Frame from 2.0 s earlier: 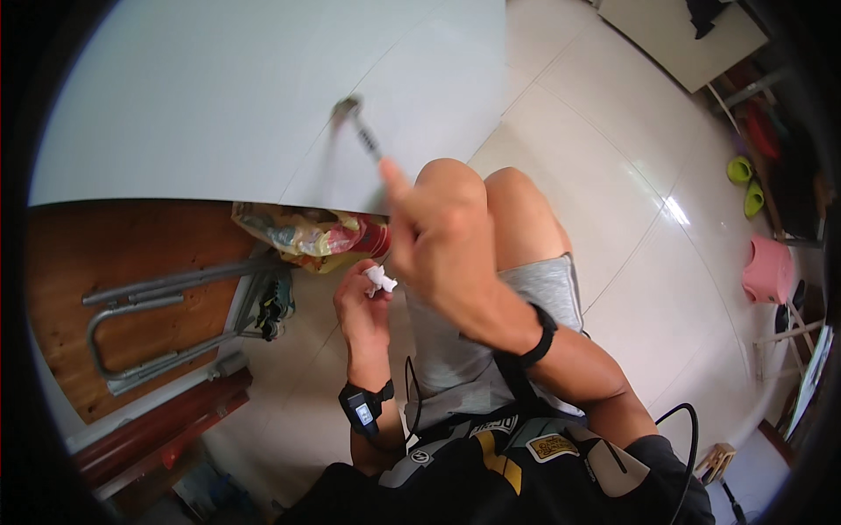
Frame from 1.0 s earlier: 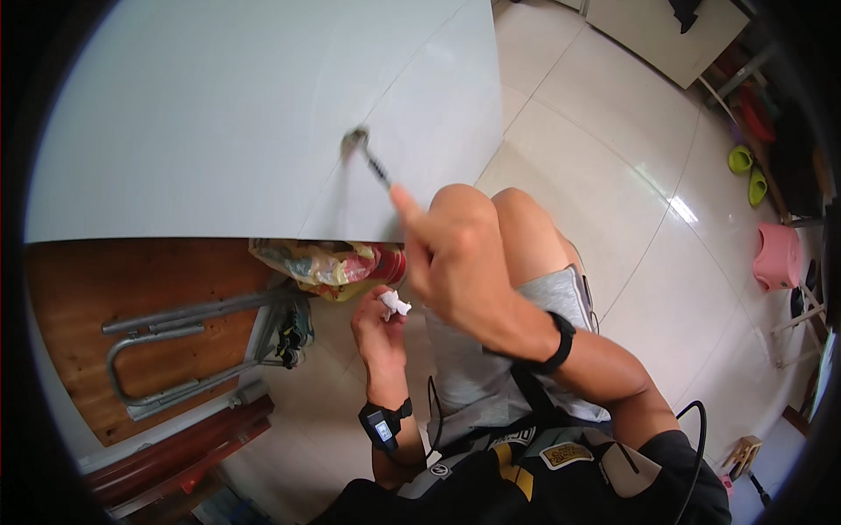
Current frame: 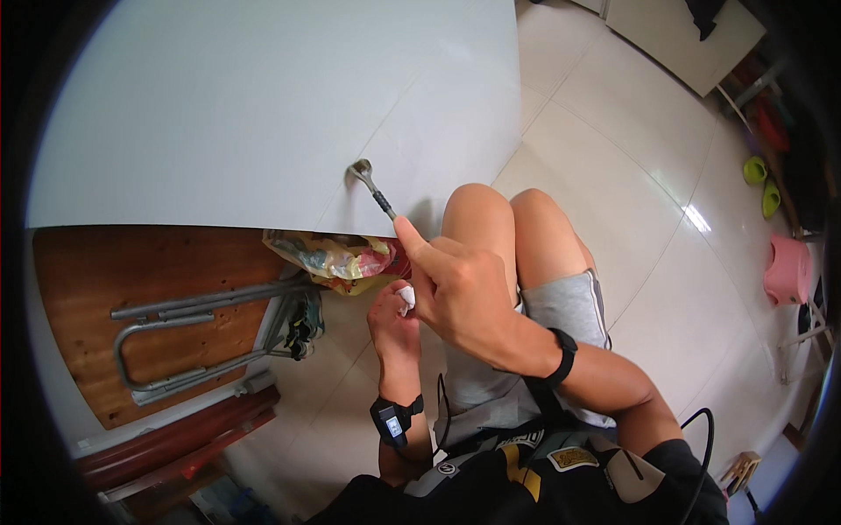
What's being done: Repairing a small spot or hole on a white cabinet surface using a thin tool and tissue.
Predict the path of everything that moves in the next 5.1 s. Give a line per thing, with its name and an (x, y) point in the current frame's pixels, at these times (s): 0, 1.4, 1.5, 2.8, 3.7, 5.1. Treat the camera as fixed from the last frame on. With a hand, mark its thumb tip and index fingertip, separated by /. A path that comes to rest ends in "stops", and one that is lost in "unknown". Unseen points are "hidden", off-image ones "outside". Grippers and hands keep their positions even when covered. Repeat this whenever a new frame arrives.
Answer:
small gray cleaning brush: (385, 206) (378, 242) (373, 246) (404, 197) (440, 201) (432, 176)
crumpled white tissue: (407, 299) (395, 304) (394, 304) (400, 299) (404, 292) (402, 272)
left hand: (398, 295)/(401, 279) (378, 301)/(384, 288) (378, 301)/(384, 289) (389, 300)/(393, 284) (390, 292)/(392, 277) (380, 264)/(392, 255)
right hand: (431, 250)/(410, 212) (411, 295)/(390, 252) (410, 298)/(386, 255) (436, 251)/(420, 214) (458, 237)/(455, 217) (451, 213)/(449, 183)

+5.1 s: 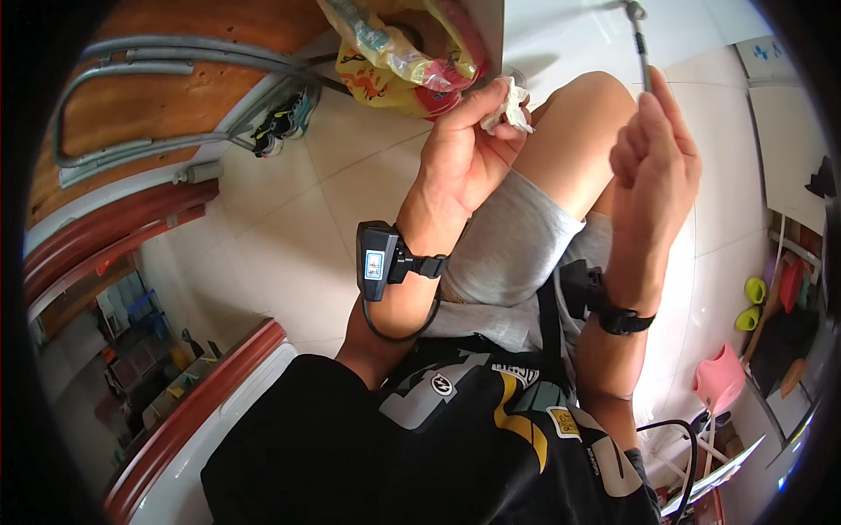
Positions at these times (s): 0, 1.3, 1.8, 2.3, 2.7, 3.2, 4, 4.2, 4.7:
small gray cleaning brush: (643, 55) (525, 194) (543, 195) (526, 199) (604, 154) (590, 73) (550, 84) (566, 85) (586, 73)
crumpled white tissue: (509, 108) (516, 68) (507, 66) (510, 60) (474, 57) (485, 75) (452, 119) (433, 132) (443, 125)
left hand: (492, 82)/(507, 82) (504, 41)/(509, 47) (495, 38)/(498, 40) (500, 32)/(507, 35) (459, 32)/(466, 33) (468, 49)/(475, 50) (442, 96)/(447, 95) (424, 111)/(427, 110) (439, 102)/(442, 99)
right hand: (644, 101)/(640, 74) (457, 262)/(497, 266) (463, 257)/(509, 263) (465, 254)/(507, 263) (601, 174)/(579, 201) (587, 87)/(590, 116) (538, 107)/(548, 138) (544, 107)/(550, 139) (567, 101)/(569, 140)

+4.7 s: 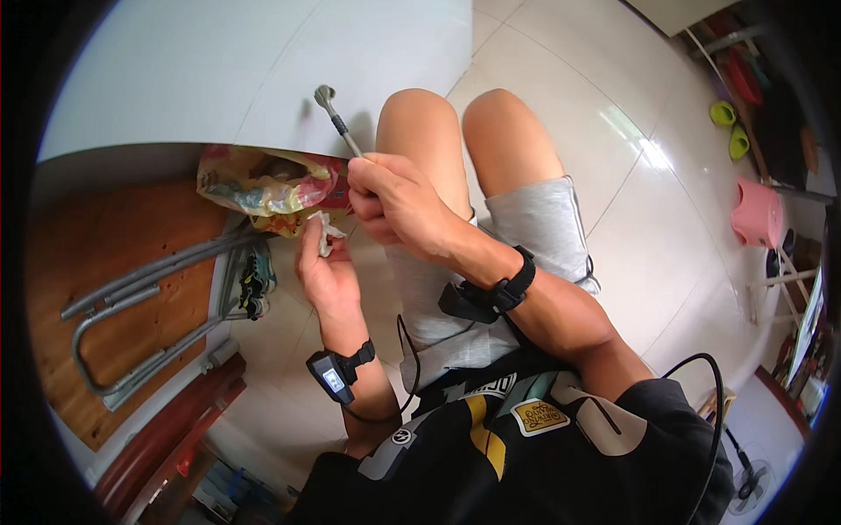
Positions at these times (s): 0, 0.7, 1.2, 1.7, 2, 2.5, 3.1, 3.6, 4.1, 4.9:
small gray cleaning brush: (344, 133) (523, 56) (558, 50) (432, 81) (379, 60) (462, 19) (529, 9) (503, 19) (355, 93) (357, 93)
crumpled white tissue: (326, 232) (464, 268) (513, 288) (317, 198) (306, 91) hidden hidden (335, 178) (363, 283) (350, 237)
left hand: (310, 220)/(313, 215) (464, 265)/(472, 251) (525, 297)/(531, 281) (338, 192)/(333, 175) (299, 97)/(300, 80) (327, 88)/(335, 85) (389, 20)/(384, 25) (334, 191)/(336, 184) (372, 271)/(367, 266) (359, 227)/(353, 220)
right hand: (352, 163)/(375, 188) (520, 67)/(530, 94) (559, 64)/(571, 94) (460, 115)/(437, 101) (401, 106)/(382, 74) (484, 58)/(453, 29) (558, 49)/(513, 4) (525, 58)/(494, 25) (371, 148)/(351, 115) (378, 137)/(367, 94)

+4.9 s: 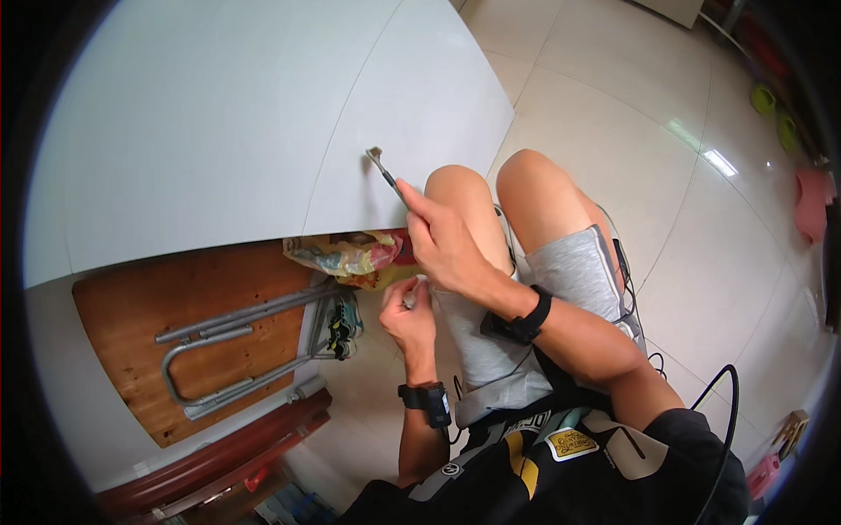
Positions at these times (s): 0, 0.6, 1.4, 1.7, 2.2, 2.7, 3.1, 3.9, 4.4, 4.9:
small gray cleaning brush: (392, 182) (449, 160) (474, 146) (490, 147) (515, 142) (477, 144) (400, 214) (391, 231) (376, 230) (365, 220)
crumpled white tissue: (413, 294) (378, 143) hidden hidden hidden hidden hidden (440, 288) (408, 287) (410, 280)
left hand: (419, 285)/(414, 280) (381, 160)/(387, 155) (413, 36)/(415, 41) (433, 43)/(433, 48) (434, 112)/(430, 115) (423, 316)/(422, 311) (457, 353)/(456, 350) (446, 288)/(432, 276) (412, 286)/(404, 276) (407, 283)/(408, 273)
right hand: (414, 217)/(402, 180) (453, 193)/(451, 160) (472, 180)/(474, 154) (486, 178)/(491, 153) (504, 172)/(509, 146) (485, 189)/(486, 150) (425, 237)/(412, 206) (418, 253)/(405, 227) (401, 251)/(387, 230) (392, 248)/(375, 220)

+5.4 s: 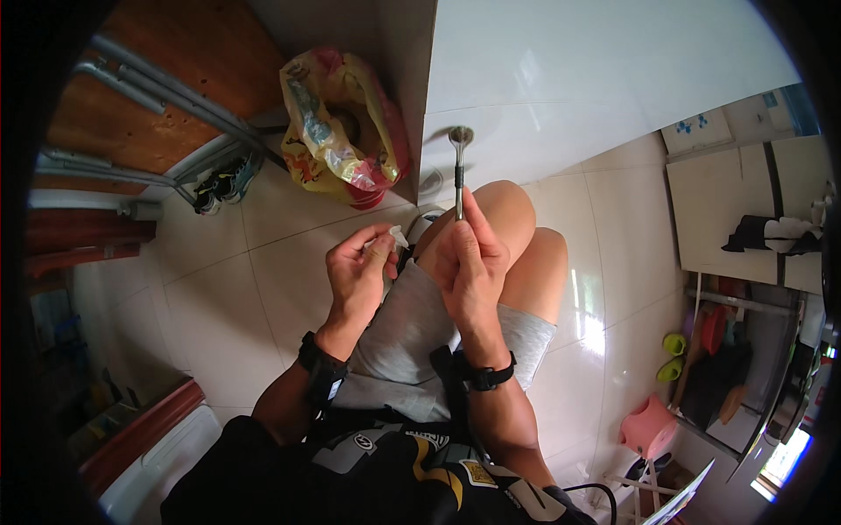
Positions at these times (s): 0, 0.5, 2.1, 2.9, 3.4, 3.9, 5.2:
small gray cleaning brush: (459, 182) (469, 215) (547, 317) (550, 311) (563, 305) (531, 309) (541, 314)
crumpled white tissue: (396, 238) (413, 244) (496, 343) (504, 321) (498, 315) (494, 320) (491, 323)
left hand: (390, 235)/(393, 228) (402, 241)/(412, 230) (494, 343)/(494, 353) (502, 324)/(496, 346) (490, 329)/(488, 335) (485, 323)/(475, 344) (492, 322)/(498, 318)
right hand: (464, 221)/(464, 182) (437, 262)/(450, 224) (490, 351)/(492, 341) (496, 334)/(504, 311) (499, 320)/(503, 317) (492, 332)/(500, 320) (496, 330)/(507, 318)

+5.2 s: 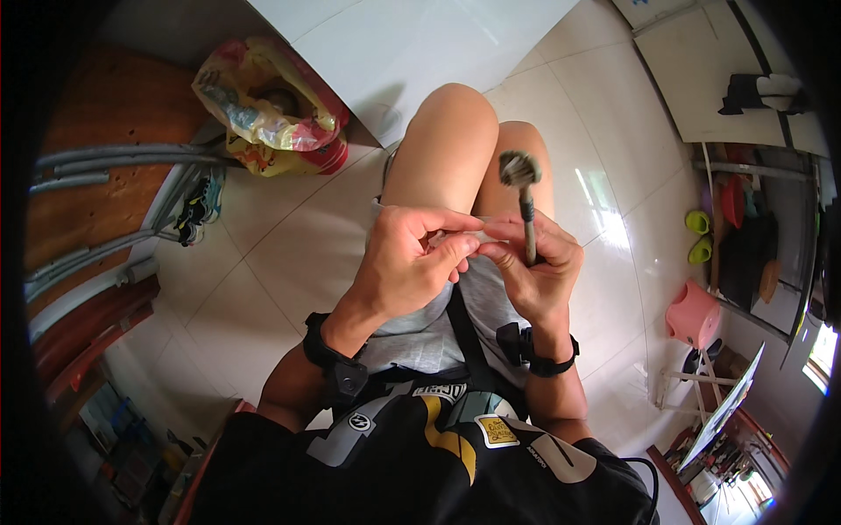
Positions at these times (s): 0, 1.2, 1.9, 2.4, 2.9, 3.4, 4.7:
small gray cleaning brush: (527, 211) (534, 197) (551, 184) (569, 188) (554, 190) (569, 191) (525, 208)
crumpled white tissue: (472, 238) (480, 239) (489, 237) (489, 235) (486, 240) (501, 234) (491, 256)
left hand: (471, 236)/(479, 230) (479, 241)/(484, 234) (481, 244)/(491, 219) (472, 243)/(478, 222) (485, 236)/(486, 236) (487, 241)/(503, 223) (484, 260)/(489, 241)
right hand: (481, 244)/(488, 227) (492, 246)/(495, 233) (493, 245)/(496, 241) (508, 236)/(509, 238) (502, 245)/(502, 250) (513, 236)/(514, 243) (490, 268)/(497, 253)

